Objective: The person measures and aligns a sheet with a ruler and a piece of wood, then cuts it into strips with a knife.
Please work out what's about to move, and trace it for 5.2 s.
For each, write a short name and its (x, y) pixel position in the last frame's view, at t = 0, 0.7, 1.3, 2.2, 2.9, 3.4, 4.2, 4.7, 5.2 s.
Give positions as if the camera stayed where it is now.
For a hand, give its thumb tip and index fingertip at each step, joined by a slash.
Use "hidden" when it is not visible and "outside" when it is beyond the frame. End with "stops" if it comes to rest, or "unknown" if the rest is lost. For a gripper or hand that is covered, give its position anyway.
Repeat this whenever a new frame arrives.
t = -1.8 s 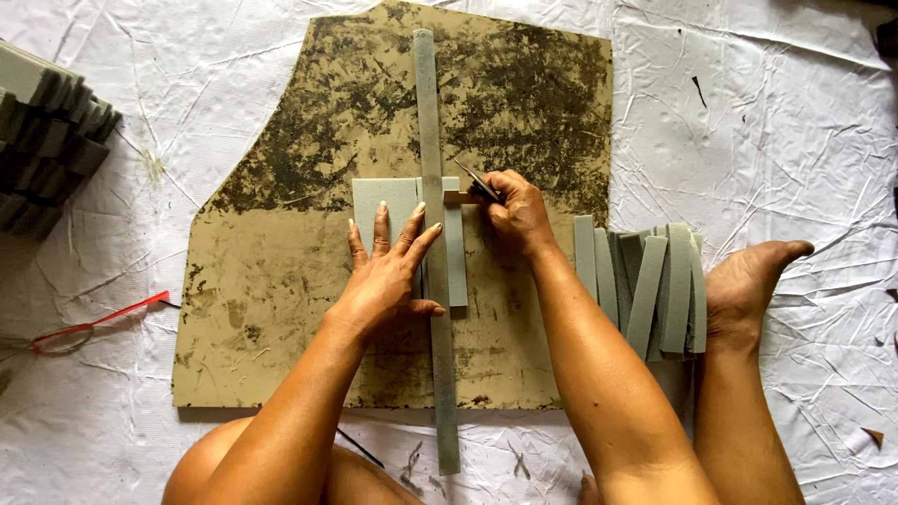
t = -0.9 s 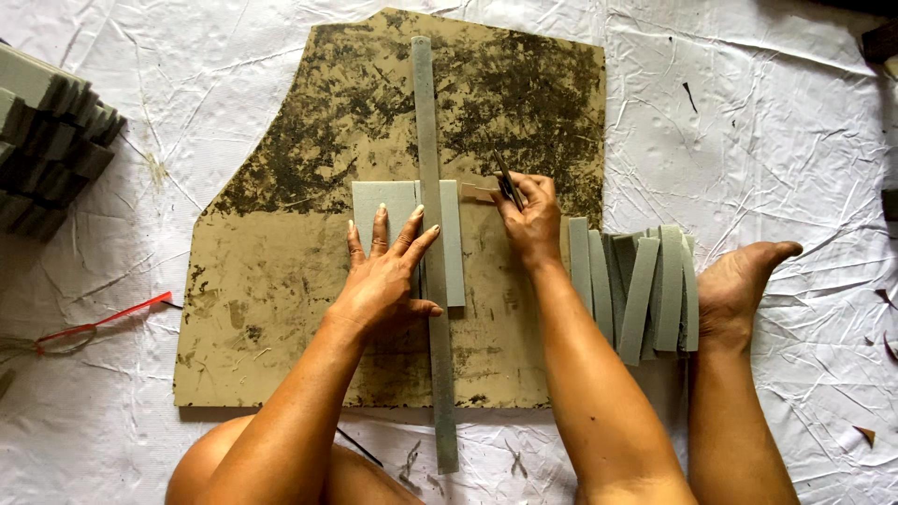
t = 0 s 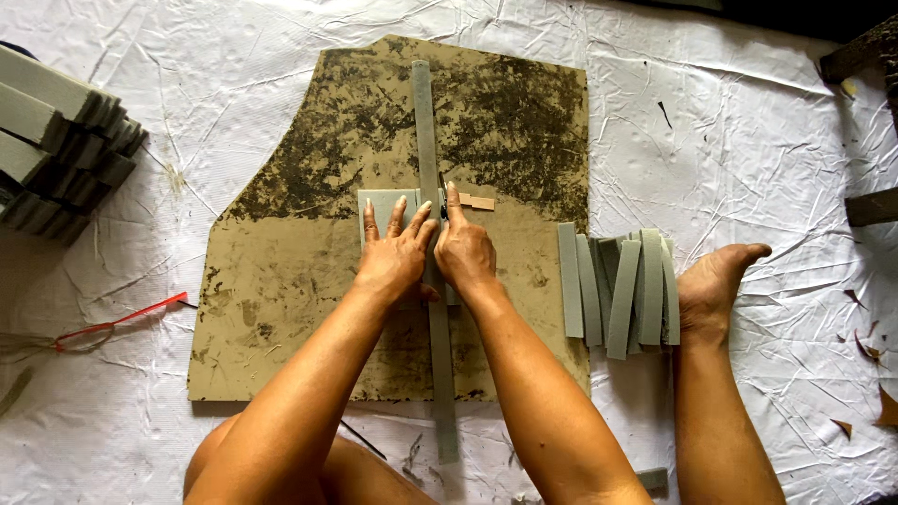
black-handled knife: (443, 206) (438, 217) (463, 400) (544, 266) (434, 383) (435, 394) (480, 183) (459, 184) (458, 187)
small notched piece of wood: (476, 202) (476, 202) (476, 202) (476, 202) (476, 202) (476, 202) (455, 194) (444, 200) (443, 199)
grey foam strip: hidden hidden (450, 248) (519, 236) (507, 242) stops
left hand: (432, 288)/(434, 228) (413, 252)/(433, 220) (438, 307)/(430, 213) (435, 306)/(430, 220) (403, 270)/(386, 228) (403, 269)/(394, 218) (421, 316)/(412, 229) stops
right hand: (448, 227)/(450, 186) (445, 236)/(442, 193) (470, 430)/(473, 381) (522, 268)/(527, 268) (420, 404)/(442, 366) (406, 405)/(450, 366) (467, 198)/(468, 191) (458, 199)/(456, 191) (458, 200)/(459, 196)

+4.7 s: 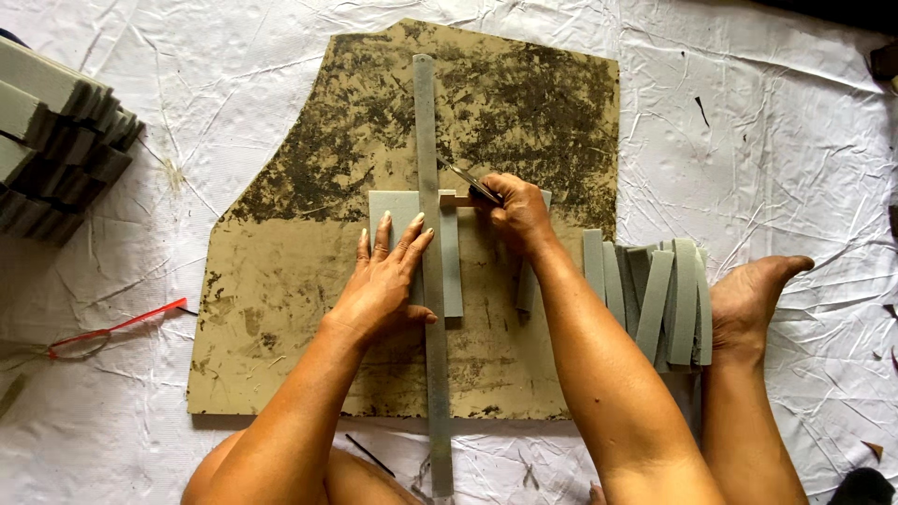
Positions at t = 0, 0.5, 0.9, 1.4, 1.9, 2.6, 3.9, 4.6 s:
black-handled knife: (477, 185) (476, 189) (483, 282) (480, 291) (481, 296) (493, 199) (472, 209) (438, 215)
small notched piece of wood: (460, 202) (459, 201) (469, 295) (464, 303) (464, 303) (470, 212) (479, 193) (479, 193)
left hand: (433, 327)/(427, 234) (431, 326)/(429, 234) (427, 316)/(428, 233) (426, 311)/(429, 233) (429, 307)/(429, 234) (431, 308)/(429, 232) (427, 292)/(428, 239) (417, 254)/(429, 241)
right hand: (475, 201)/(474, 192) (476, 203)/(477, 198) (493, 294)/(489, 291) (498, 309)/(480, 298) (494, 310)/(481, 298) (491, 221)/(483, 215) (473, 240)/(469, 227) (444, 237)/(445, 193)

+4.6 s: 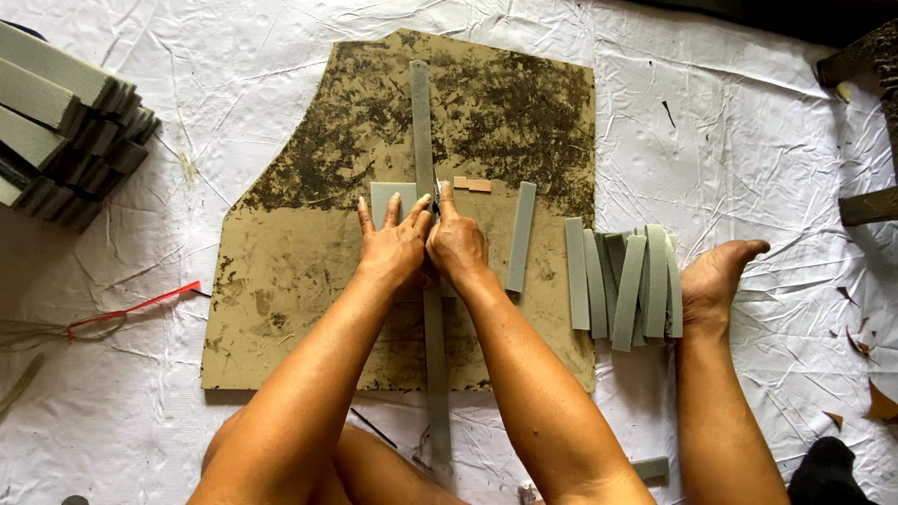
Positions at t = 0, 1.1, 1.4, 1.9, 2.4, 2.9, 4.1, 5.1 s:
black-handled knife: (436, 205) (446, 209) (436, 223) (448, 361) (437, 204) (444, 314) (471, 221) (563, 476)
grey foam strip: hidden hidden hidden (447, 241) (447, 241) (447, 241) (452, 244) (482, 387)
thin grey foam sliver: hidden hidden hidden hidden hidden hidden (439, 231) (493, 401)
left hand: (418, 239)/(429, 228) (425, 255)/(429, 225) (424, 241)/(428, 225) (435, 291)/(430, 207) (428, 261)/(428, 225) (428, 285)/(429, 228) (432, 291)/(426, 221) (434, 435)/(412, 421)
right hand: (442, 224)/(442, 185) (451, 236)/(456, 194) (441, 248)/(440, 203) (457, 386)/(459, 334) (443, 224)/(443, 180) (451, 343)/(451, 291) (451, 238)/(463, 245) (495, 491)/(511, 426)

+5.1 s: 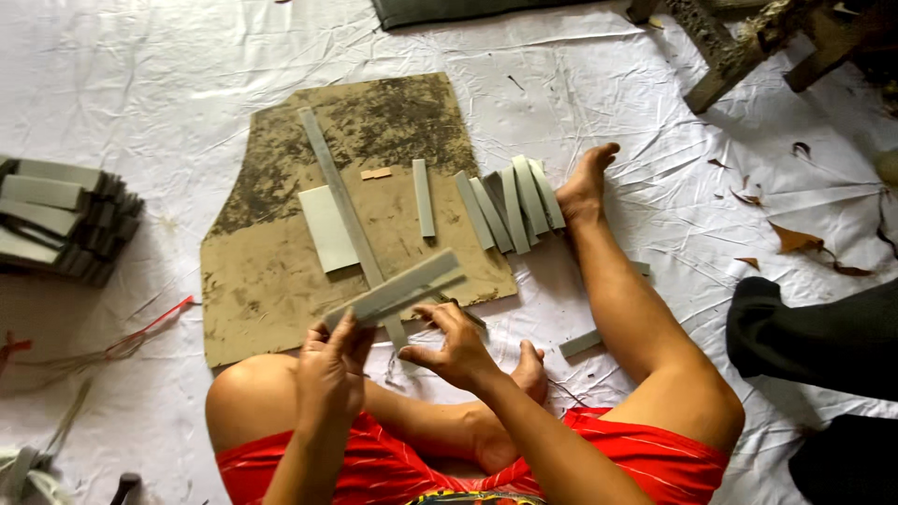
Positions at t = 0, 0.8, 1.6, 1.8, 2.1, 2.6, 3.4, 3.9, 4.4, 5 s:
black-handled knife: (466, 313) (466, 313) (466, 313) (466, 313) (444, 311) (436, 294) (407, 289) (423, 322) (408, 251) (455, 300)
grey foam strip: (390, 289) (386, 330) (386, 331) (379, 328) (378, 255) (382, 252) stops
thin grey foam sliver: (407, 302) (404, 321) (401, 321) (397, 320) (390, 250) (391, 247) (393, 245) (393, 245) (393, 242) (437, 302)
left hand: (349, 315)/(335, 315) (404, 375)/(411, 374) (411, 372)/(417, 370) (414, 355)/(396, 336) (403, 285)/(385, 251) (393, 287)/(394, 261) (397, 291)/(397, 258) (398, 294)/(399, 257) (392, 272)/(391, 260) (394, 274)/(380, 248)
right hand: (407, 345)/(419, 310) (425, 382)/(429, 400) (421, 378)/(425, 391) (423, 356)/(422, 368) (440, 323)/(460, 306) (438, 314)/(444, 308) (419, 313)/(421, 310) (435, 342)/(433, 341) (408, 268)/(415, 273) (454, 332)/(460, 333)

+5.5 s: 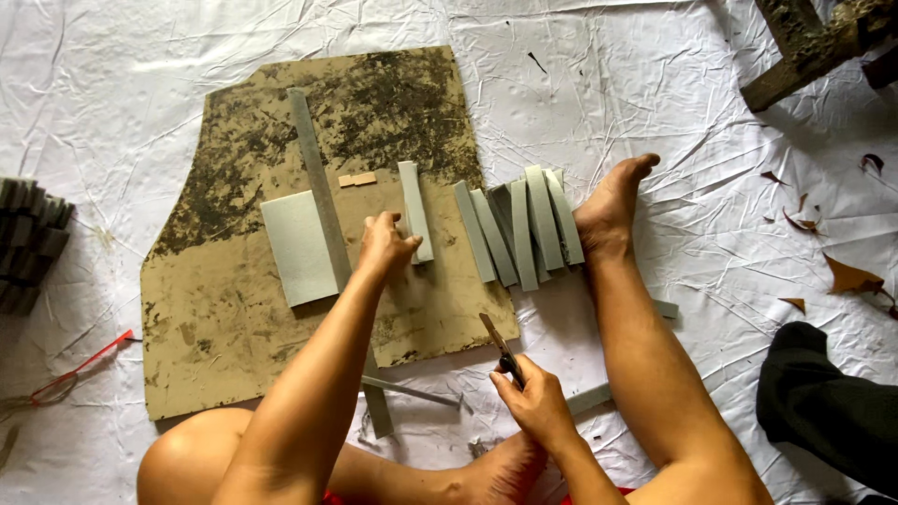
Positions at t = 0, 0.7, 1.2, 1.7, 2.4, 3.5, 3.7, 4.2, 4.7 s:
long metal ruler: (338, 261) (338, 261) (338, 261) (333, 265) (321, 249) (355, 243) (340, 246) stops
black-handled knife: (504, 353) (525, 350) (467, 367) (380, 381) (369, 372) (410, 363) (392, 367) (385, 175) (359, 162)
grey foam sheet: (300, 248) (300, 248) (300, 248) (300, 248) (314, 241) (345, 252) (336, 231) (327, 227) (328, 228)
grey foam strip: (414, 209) (508, 229) stops
thin grey foam sliver: (410, 391) (410, 391) (301, 331) (81, 463) stops
left hand: (416, 236)/(400, 219) (460, 312)/(452, 296) (281, 370)/(268, 374) (200, 323)/(172, 304) (322, 267)/(266, 222) (357, 307)/(327, 247) (334, 295)/(316, 232) (357, 287)/(328, 221) (359, 293)/(334, 219)
right hand: (493, 375)/(499, 376) (516, 362)/(526, 379) (450, 381)/(456, 377) (366, 402)/(376, 388) (371, 402)/(380, 380) (411, 391)/(419, 372) (392, 391)/(402, 370) (376, 198)/(386, 186) (357, 176)/(355, 172)

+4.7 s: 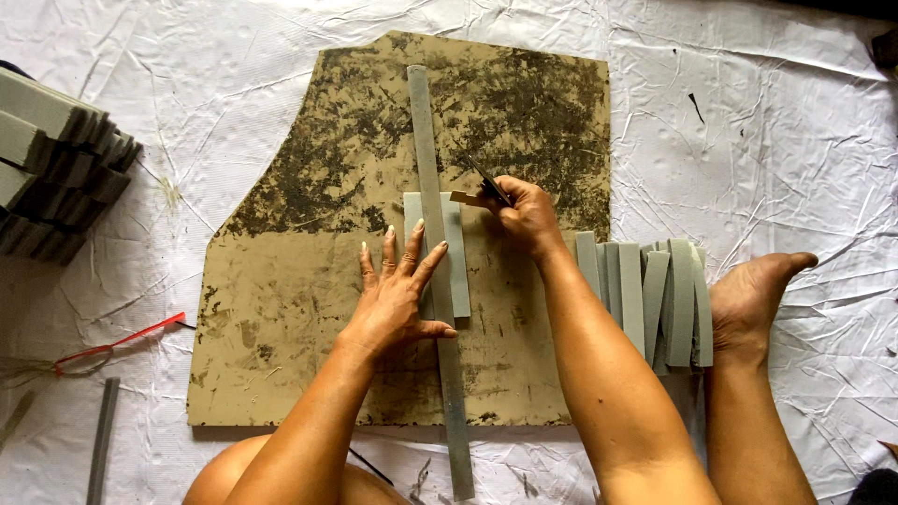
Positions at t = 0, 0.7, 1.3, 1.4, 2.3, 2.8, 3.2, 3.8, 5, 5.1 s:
black-handled knife: (492, 188) (477, 185) (474, 186) (474, 186) (486, 283) (481, 281) (492, 271) (477, 196) (443, 211) (440, 218)
small notched piece of wood: (470, 199) (462, 201) (460, 200) (461, 200) (470, 295) (469, 295) (470, 277) (460, 211) (480, 207) (480, 207)
left hand: (455, 340)/(444, 245) (447, 345)/(429, 244) (452, 347)/(435, 245) (452, 347)/(435, 245) (444, 324)/(435, 245) (445, 325)/(435, 245) (446, 325)/(436, 243) (446, 325)/(436, 244) (421, 274)/(438, 247) (410, 270)/(438, 234)
right hand: (480, 199)/(481, 195) (476, 200)/(475, 195) (475, 200)/(475, 198) (475, 199)/(474, 198) (494, 300)/(484, 293) (492, 301)/(483, 292) (492, 281)/(485, 276) (479, 209)/(472, 205) (450, 235)/(456, 191) (446, 238)/(450, 193)

